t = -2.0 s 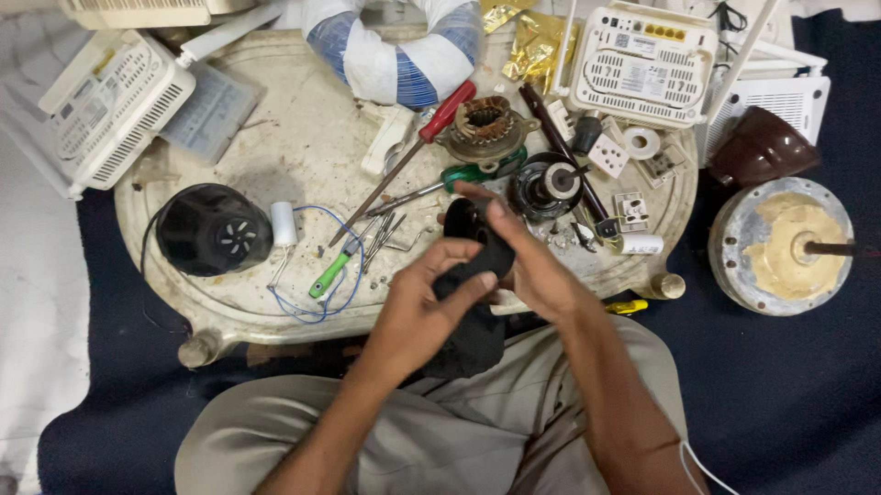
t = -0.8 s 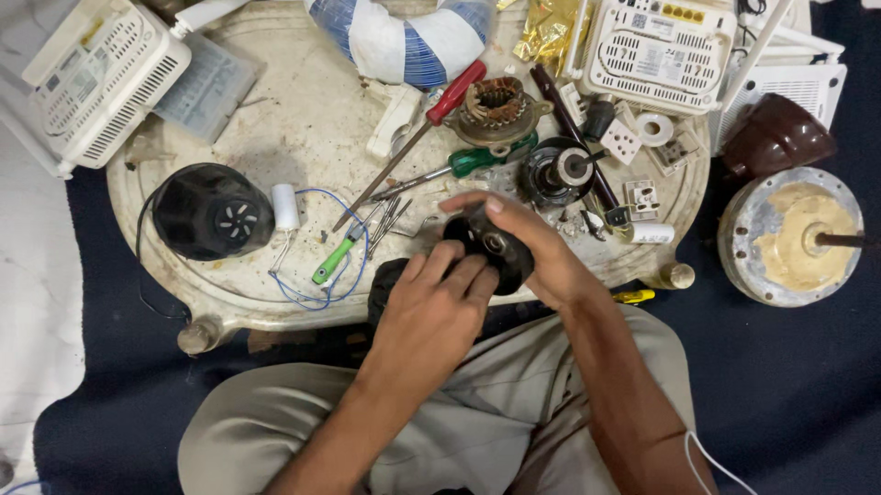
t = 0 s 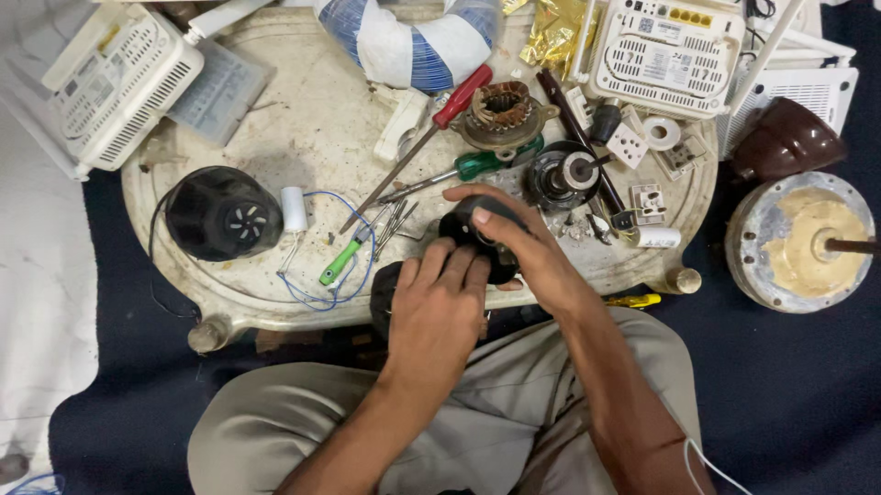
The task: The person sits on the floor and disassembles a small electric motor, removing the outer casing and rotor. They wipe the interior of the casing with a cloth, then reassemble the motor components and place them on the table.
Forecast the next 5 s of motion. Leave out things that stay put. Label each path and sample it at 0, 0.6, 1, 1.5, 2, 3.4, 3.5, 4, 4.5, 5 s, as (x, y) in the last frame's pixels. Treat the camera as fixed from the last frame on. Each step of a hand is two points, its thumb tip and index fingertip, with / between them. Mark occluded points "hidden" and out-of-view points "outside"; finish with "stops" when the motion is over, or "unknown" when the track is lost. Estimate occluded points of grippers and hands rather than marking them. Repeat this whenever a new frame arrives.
black cloth: (385, 294) (394, 290) (480, 327) (481, 324) (392, 287) (391, 283) (390, 285) (385, 297) (485, 336) (495, 335)
left hand: (474, 311)/(480, 259) (479, 295)/(491, 260) (500, 272)/(493, 246) (487, 283)/(507, 261) (477, 297)/(497, 265) (482, 293)/(495, 269) (483, 293)/(511, 273) (481, 315)/(488, 288) (488, 289)/(505, 257) (491, 291)/(510, 268)
right hand: (482, 219)/(453, 203) (490, 211)/(465, 204) (501, 195)/(463, 168) (513, 193)/(466, 197) (511, 190)/(472, 203) (511, 198)/(463, 217) (513, 196)/(463, 219) (504, 200)/(455, 247) (504, 186)/(441, 201) (503, 197)/(462, 228)

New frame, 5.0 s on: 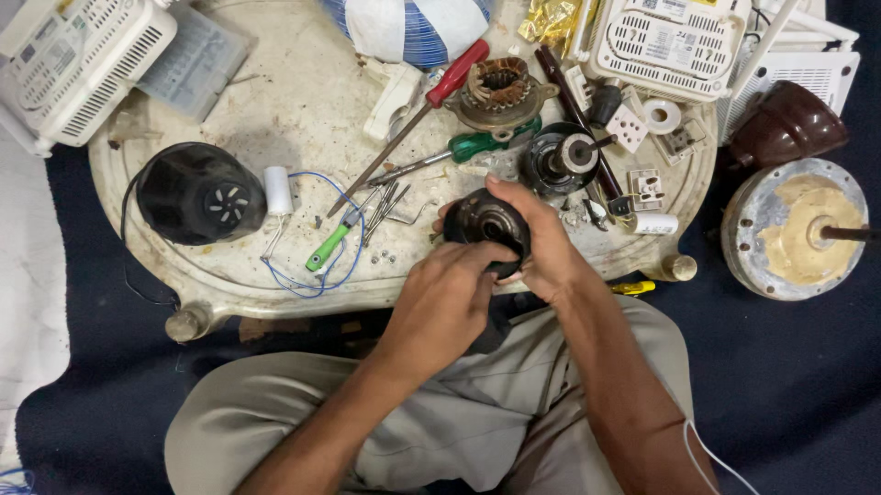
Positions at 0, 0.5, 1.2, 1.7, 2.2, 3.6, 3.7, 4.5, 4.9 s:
black round motor casing: (489, 231) (498, 228) (494, 219) (492, 216) (493, 217) (489, 215) (484, 218) (484, 223) (510, 238)
black cloth: (490, 327) (472, 292) (490, 285) (410, 253) (408, 250) (485, 309) (482, 316) (471, 278) (489, 242)
left hand: (486, 281)/(506, 258) (457, 260)/(472, 231) (486, 253)/(505, 210) (499, 264)/(510, 223) (500, 271)/(514, 232) (481, 225)/(479, 212) (480, 226)/(481, 216) (464, 232)/(478, 204) (495, 266)/(518, 233)
right hand: (500, 183)/(455, 215) (509, 164)/(456, 196) (513, 169)/(459, 187) (509, 165)/(456, 192) (514, 167)/(458, 190) (515, 200)/(481, 165) (509, 209)/(478, 168) (502, 217)/(471, 177) (533, 157)/(463, 190)

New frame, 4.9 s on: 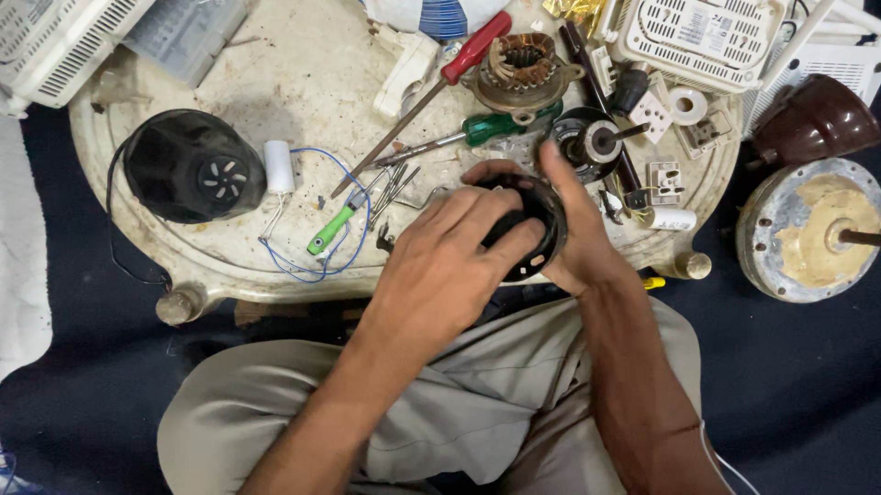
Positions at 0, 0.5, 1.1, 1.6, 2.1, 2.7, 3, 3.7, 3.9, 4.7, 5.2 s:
black round motor casing: (520, 227) (523, 232) (513, 220) (501, 221) (493, 232) (532, 198) (534, 191) (509, 193) (508, 189) (513, 193) (493, 201)
black cloth: (504, 234) (508, 235) (480, 295) (493, 295) (491, 311) (451, 269) (477, 259) (517, 291) (516, 291) (389, 269) (506, 294)
left hand: (510, 259)/(536, 225) (512, 266)/(536, 238) (488, 255)/(521, 211) (492, 255)/(510, 212) (499, 269)/(517, 239) (466, 227)/(449, 174) (490, 245)/(514, 203) (522, 239)/(500, 222) (521, 236)/(513, 220) (504, 243)/(519, 211) (517, 230)/(499, 218)
right hand: (550, 141)/(472, 174) (573, 126)/(475, 176) (577, 208)/(510, 195) (541, 162)/(480, 186) (528, 171)/(471, 193) (606, 139)/(490, 147) (602, 141)/(496, 141) (566, 166)/(488, 139) (571, 157)/(488, 134) (570, 167)/(530, 152) (538, 187)/(501, 154)

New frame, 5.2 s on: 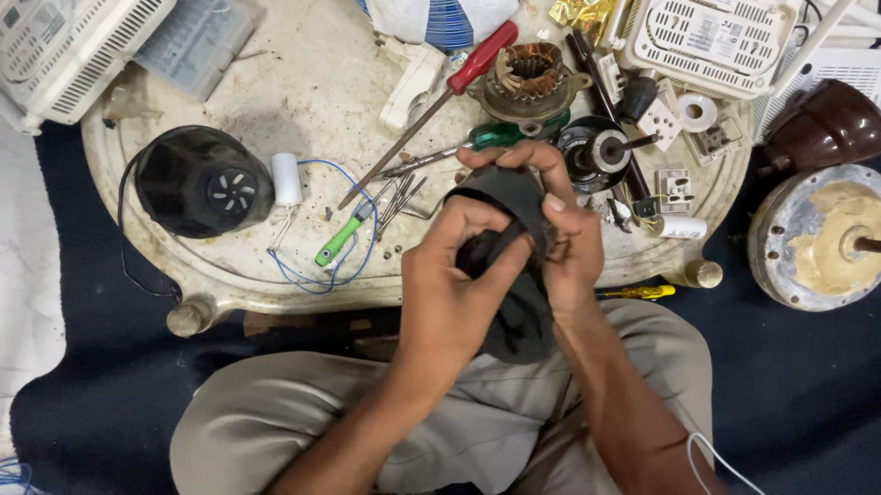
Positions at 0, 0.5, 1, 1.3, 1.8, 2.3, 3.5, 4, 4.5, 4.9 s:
black round motor casing: (501, 212) (506, 215) (518, 217) (537, 211) (531, 209) (537, 220) (529, 213) (547, 226) (538, 222) (549, 238)
black cloth: (512, 305) (401, 279) (496, 244) (483, 291) (403, 271) (394, 251) (481, 269) (375, 264) (477, 239) (484, 321)
left hand: (524, 241)/(506, 228) (514, 268)/(533, 231) (521, 262)/(534, 233) (481, 234)/(471, 205) (506, 257)/(524, 212) (518, 266)/(535, 230) (506, 232)/(512, 211) (508, 259)/(532, 227) (509, 260)/(524, 221) (527, 255)/(530, 236)
right hand: (547, 200)/(509, 165) (557, 162)/(510, 160) (572, 180)/(550, 171) (590, 167)/(565, 155) (580, 171)/(555, 153) (575, 173)/(550, 161) (547, 291)/(531, 147) (612, 209)/(543, 179) (591, 234)/(523, 164) (557, 321)/(574, 222)

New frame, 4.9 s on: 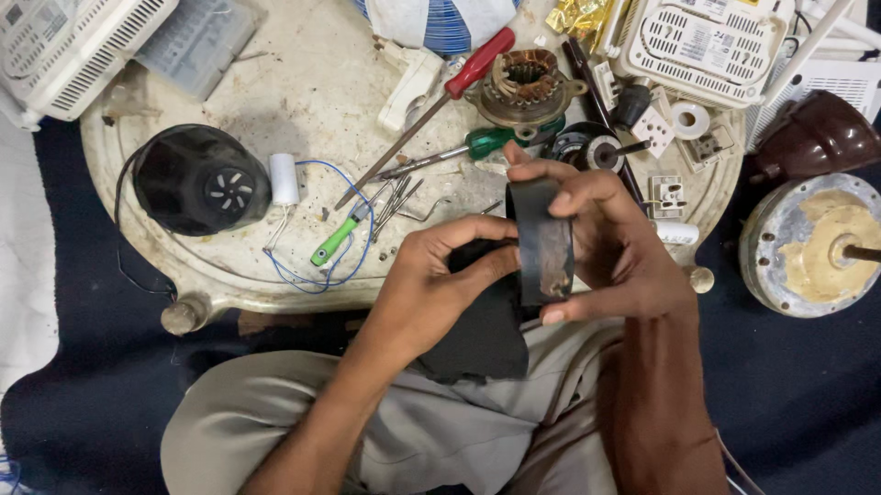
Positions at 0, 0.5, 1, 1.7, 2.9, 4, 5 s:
black round motor casing: (541, 241) (543, 231) (542, 198) (527, 199) (520, 198) stops
black cloth: (478, 323) (474, 317) (475, 295) (468, 301) (475, 302) stops
left hand: (520, 258)/(523, 240) (503, 243)/(502, 238) (471, 217)/(494, 200) (504, 225)/(504, 217) (503, 232)/(513, 223) (513, 238)/(518, 229) (511, 240)/(514, 233)
right hand: (549, 323)/(565, 225) (548, 307)/(573, 191) (546, 266)/(561, 145) (537, 258)/(530, 140) (548, 243)/(525, 139) (546, 242)/(534, 142) (539, 241)/(523, 142)

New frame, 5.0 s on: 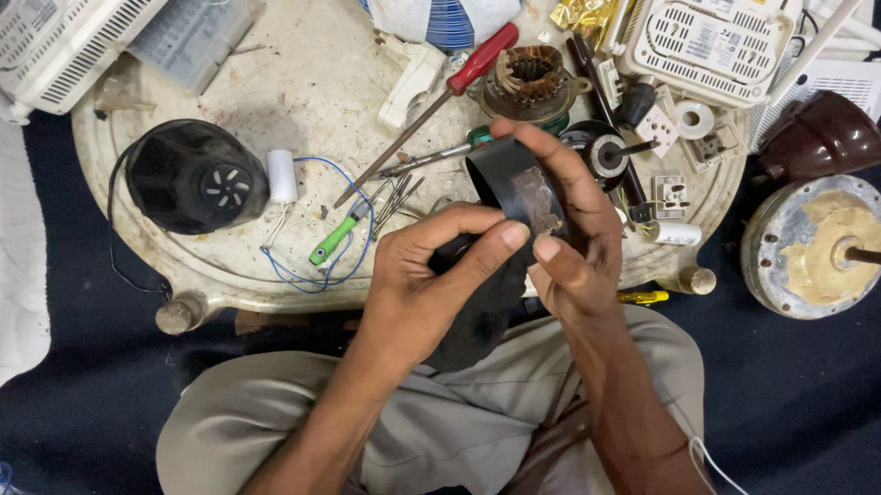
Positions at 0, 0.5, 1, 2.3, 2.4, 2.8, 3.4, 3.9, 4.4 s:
left hand: (512, 240)/(516, 233) (510, 234)/(516, 224) (524, 250)/(521, 246) (509, 229)/(516, 228) (512, 232)/(514, 231) (520, 242)/(517, 238) (500, 225)/(504, 230) (522, 243)/(517, 236) (505, 227)/(508, 230)
right hand: (541, 241)/(524, 139) (543, 241)/(525, 140) (545, 244)/(536, 149) (542, 230)/(528, 133) (544, 234)/(529, 135) (546, 225)/(534, 148) (545, 231)/(528, 130) (555, 225)/(543, 141) (532, 237)/(528, 142)

